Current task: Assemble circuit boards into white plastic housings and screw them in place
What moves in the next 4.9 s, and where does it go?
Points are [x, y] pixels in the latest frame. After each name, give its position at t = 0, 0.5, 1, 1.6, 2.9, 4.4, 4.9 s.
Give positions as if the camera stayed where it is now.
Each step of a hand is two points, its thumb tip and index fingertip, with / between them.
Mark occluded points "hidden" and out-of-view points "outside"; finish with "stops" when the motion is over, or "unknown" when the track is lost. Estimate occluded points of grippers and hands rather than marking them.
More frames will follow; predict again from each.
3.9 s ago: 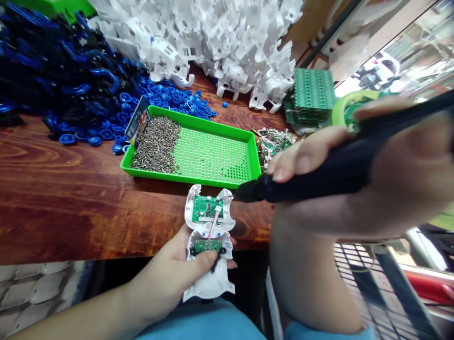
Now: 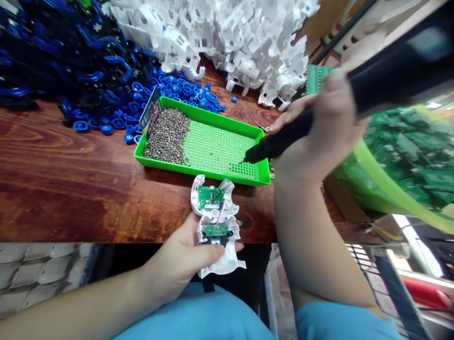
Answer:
black electric screwdriver: [355, 94] hidden hidden [401, 133] [343, 148] hidden hidden
left hand: [230, 247]/[227, 215] [228, 248]/[227, 217] [228, 246]/[227, 216] [227, 242]/[226, 215] [233, 243]/[227, 212] [226, 234]/[211, 197] [232, 244]/[232, 220]

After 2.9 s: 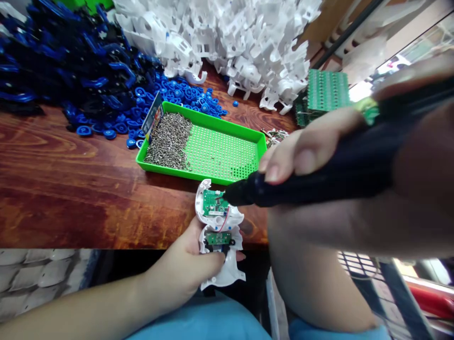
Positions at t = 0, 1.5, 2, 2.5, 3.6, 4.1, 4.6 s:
white plastic housing with circuit boards: [220, 232] [219, 236] [220, 228] [221, 230] [227, 235] [226, 255] [233, 258]
left hand: [236, 252]/[230, 219] [228, 242]/[213, 203] [235, 252]/[234, 226] [234, 260]/[235, 257] [238, 270]/[240, 264] [222, 269]/[192, 204] [243, 272]/[239, 230]

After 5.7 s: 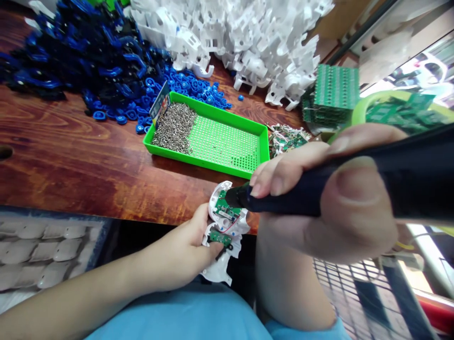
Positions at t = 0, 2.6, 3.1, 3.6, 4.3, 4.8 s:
black electric screwdriver: hidden hidden hidden hidden [373, 49] [383, 89]

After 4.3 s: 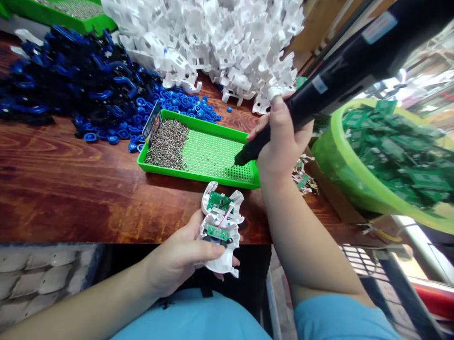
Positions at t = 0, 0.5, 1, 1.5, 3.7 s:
black electric screwdriver: [337, 77] [349, 113] [337, 79] [329, 81] [357, 246]
left hand: [227, 250]/[228, 217] [230, 264]/[224, 216] [230, 262]/[227, 219] [230, 261]/[225, 217] [227, 278]/[229, 227]
right hand: [276, 104]/[282, 104] [332, 97]/[337, 95] [279, 101]/[287, 102] [274, 104]/[284, 104] unknown

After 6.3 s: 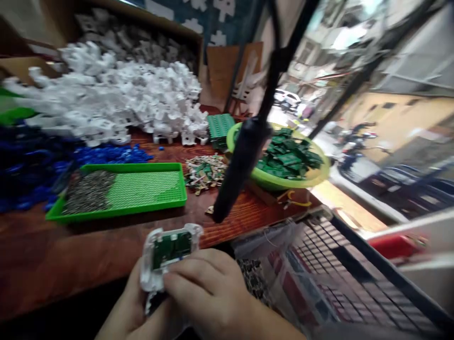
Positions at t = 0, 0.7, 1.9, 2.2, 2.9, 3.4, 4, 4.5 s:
white plastic housing with circuit boards: [167, 267] [166, 277] [184, 278] [197, 273] [205, 273] [206, 267] [208, 269] [246, 263]
left hand: [181, 292]/[169, 242] [168, 305]/[173, 255] [178, 297]/[181, 252] [181, 298]/[193, 258] [190, 298]/[213, 258] [209, 279]/[201, 248] [213, 284]/[204, 247] [238, 312]/[249, 247]
right hand: [173, 300]/[163, 280] [188, 290]/[172, 287] [199, 277]/[220, 253] [205, 278]/[226, 242] [211, 281]/[223, 248] [220, 278]/[264, 261] [234, 274]/[254, 262] [236, 294]/[248, 250]

